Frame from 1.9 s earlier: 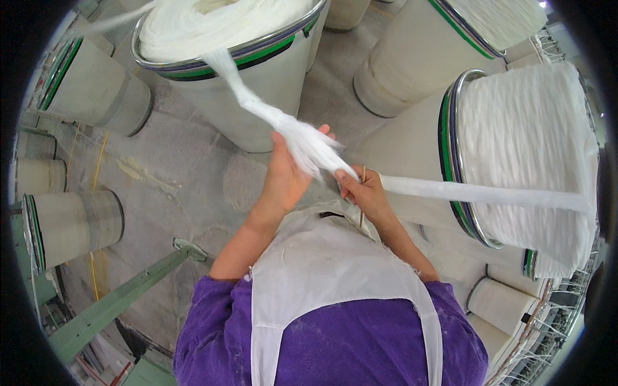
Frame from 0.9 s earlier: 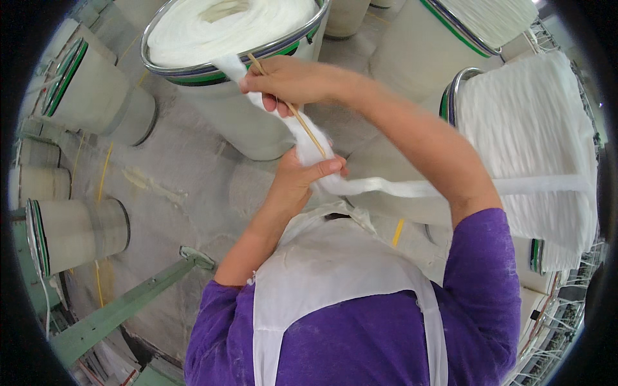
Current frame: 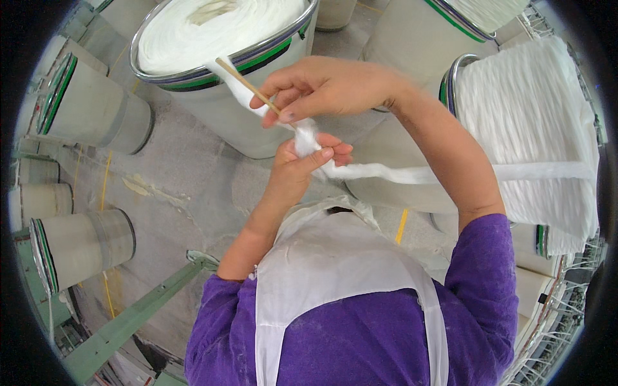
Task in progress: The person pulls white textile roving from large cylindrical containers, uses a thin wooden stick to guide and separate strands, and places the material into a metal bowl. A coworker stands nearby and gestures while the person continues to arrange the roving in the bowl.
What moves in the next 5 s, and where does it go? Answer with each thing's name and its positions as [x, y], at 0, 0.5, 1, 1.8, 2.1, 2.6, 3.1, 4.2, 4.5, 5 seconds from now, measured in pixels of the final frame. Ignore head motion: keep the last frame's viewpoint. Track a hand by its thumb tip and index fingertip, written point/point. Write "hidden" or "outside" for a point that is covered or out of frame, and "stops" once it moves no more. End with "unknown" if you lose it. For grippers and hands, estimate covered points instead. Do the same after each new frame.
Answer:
thin wooden stick: [257, 94] [259, 86] [262, 63] [272, 69] [291, 39] [468, 163] [518, 234] hidden hidden hidden
white roving strand: [307, 141] [299, 137] [288, 125] [270, 119] [269, 114] [271, 144] [379, 138] stops
tall can heaped with white roving: hidden hidden hidden hidden hidden hidden [538, 221] [512, 216] [510, 262] [489, 301]
left hand: [330, 151]/[337, 140] [321, 143]/[338, 131] [308, 128]/[327, 124] [282, 121]/[299, 141] [278, 128]/[295, 145] [261, 147]/[269, 145] [332, 202]/[328, 198] [408, 327]/[400, 321] [419, 334]/[413, 328] [379, 384]/[365, 385]
right hand: [278, 125]/[271, 114] [270, 114]/[266, 105] [263, 80]/[260, 79] [266, 43]/[269, 52] [293, 11]/[292, 19] [461, 217]/[430, 218] [546, 219]/[537, 212] [540, 209]/[541, 206] [533, 267]/[535, 264] [515, 308]/[518, 301]

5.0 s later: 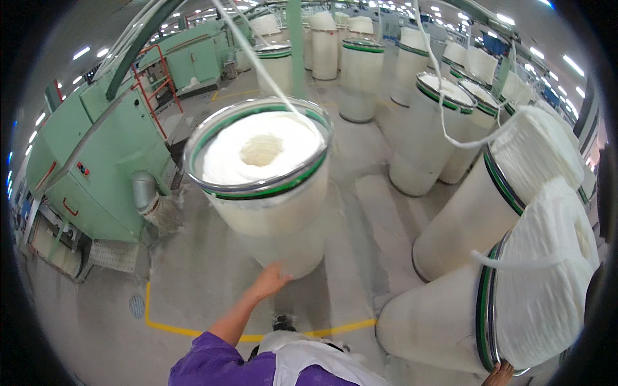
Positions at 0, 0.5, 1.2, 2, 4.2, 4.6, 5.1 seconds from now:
tall can heaped with white roving: [478, 309] [417, 270] [346, 201] hidden hidden hidden [295, 104]
nearly empty metal-rimmed can: [266, 188] [270, 181] [272, 154] [264, 143] [259, 138] stops
coil of white roving: [261, 150] [262, 152] [259, 123] [253, 108] [248, 105] stops
left hand: [291, 276]/[285, 260] [209, 175]/[199, 175] [215, 134]/[212, 127] [226, 130]/[223, 124] [219, 128]/[214, 118] stops
right hand: [501, 364]/[507, 360] [428, 306]/[437, 308] [355, 215]/[368, 213] [277, 127]/[285, 122] [284, 129]/[292, 128] stops

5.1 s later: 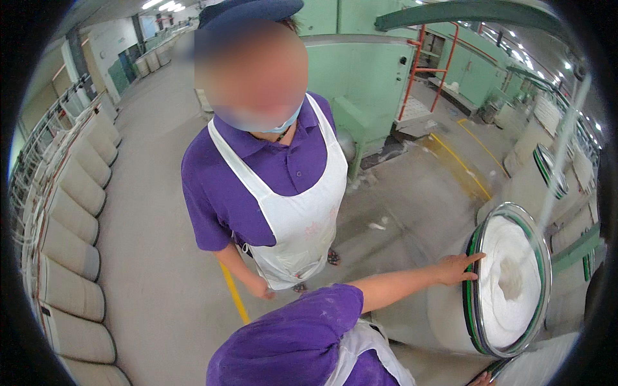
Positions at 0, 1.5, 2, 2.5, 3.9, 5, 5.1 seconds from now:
tall can heaped with white roving: [512, 374] outside outside [486, 385] stops
nearly empty metal-rimmed can: [473, 289] [481, 288] [481, 291] [481, 291] [484, 271] [449, 284] [449, 282]
coil of white roving: [509, 280] [509, 279] [513, 278] [513, 278] [499, 257] [473, 275] [475, 274]
left hand: [473, 279]/[482, 253] [471, 282]/[476, 256] [486, 323]/[502, 313] [452, 341]/[459, 345] [468, 275]/[462, 268] [441, 224]/[443, 224] [444, 226]/[443, 228]
right hand: [483, 375]/[488, 374] [485, 375]/[490, 375] [486, 380]/[489, 380] outside [454, 365]/[444, 372] [445, 370]/[441, 373] [450, 371]/[445, 374]

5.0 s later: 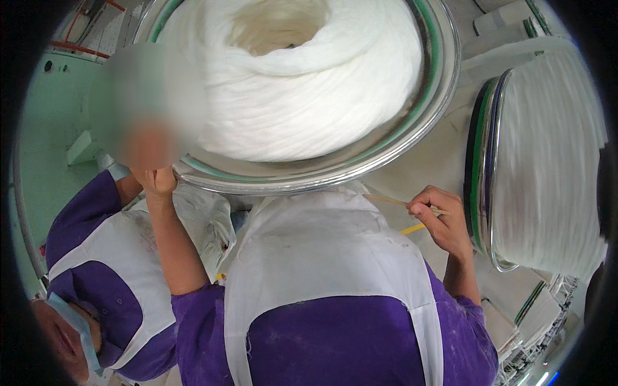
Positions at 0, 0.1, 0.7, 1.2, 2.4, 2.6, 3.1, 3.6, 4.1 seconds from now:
thin wooden stick: [398, 203] [411, 210] hidden hidden hidden hidden hidden [344, 220] [344, 220]
nearly empty metal-rimmed can: [295, 82] [291, 83] [288, 66] [291, 49] [309, 55] [320, 64] [333, 55] [292, 75] [281, 76]
coil of white roving: [288, 68] [285, 68] [277, 55] [275, 49] [289, 60] [307, 74] [321, 53] [287, 69] [263, 48]
left hand: [158, 137]/[163, 127] [160, 137]/[166, 134] [162, 127]/[166, 127] [184, 140]/[184, 138] [284, 160]/[271, 165] [317, 177]/[299, 183] [334, 167]/[314, 167] [204, 104]/[199, 108] [277, 124]/[274, 125]
right hand: [412, 208]/[412, 208] [419, 212]/[418, 213] [335, 199]/[339, 192] [385, 208]/[371, 186] [375, 165]/[388, 157] [391, 176]/[402, 169] [405, 151]/[417, 149] [325, 124]/[355, 127] [301, 76]/[305, 61]

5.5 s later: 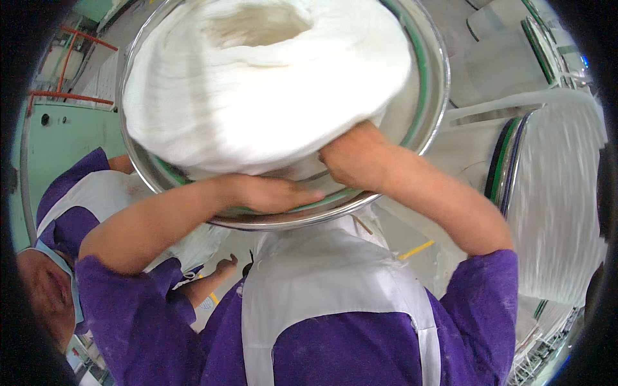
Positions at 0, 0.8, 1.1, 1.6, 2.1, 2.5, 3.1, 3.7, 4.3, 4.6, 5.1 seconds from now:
nearly empty metal-rimmed can: [287, 111] [261, 100] [281, 136] [297, 98] [301, 62] [291, 66] [296, 59] [287, 69] [286, 76] stops
coil of white roving: [266, 72] [249, 55] [257, 67] [294, 47] [295, 26] [294, 28] [298, 16] [294, 29] [296, 34] stops
left hand: [316, 207]/[306, 194] [323, 161]/[321, 137] [284, 152]/[282, 124] [264, 134]/[270, 100] [276, 125]/[272, 118] [188, 295]/[105, 333] unknown
right hand: [328, 158]/[325, 147] [389, 172]/[401, 128] [375, 233]/[399, 189] [332, 247]/[368, 214] [331, 175]/[331, 145] [334, 179]/[324, 148] [341, 165]/[323, 144] [332, 165]/[319, 142] [326, 154]/[313, 133] stops

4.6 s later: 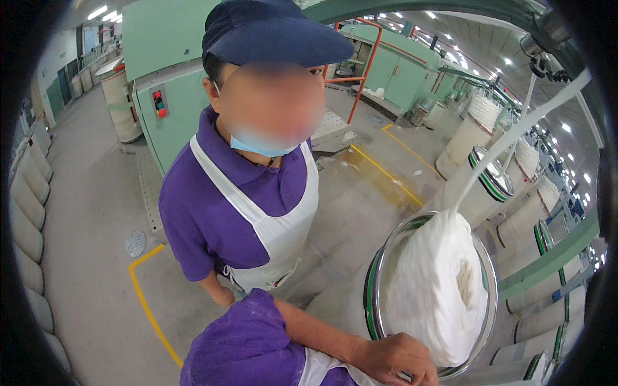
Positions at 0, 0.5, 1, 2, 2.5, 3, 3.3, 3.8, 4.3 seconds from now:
coil of white roving: [439, 288] [437, 287] [437, 270] [442, 284] [437, 280] [436, 283] [436, 282] [435, 281] [433, 286]
left hand: outside outside [436, 362]/[447, 352] [379, 346]/[369, 336] [371, 343]/[377, 337] [370, 338]/[374, 338] [364, 335]/[369, 336] [361, 337]/[367, 334] [354, 341]/[341, 331]

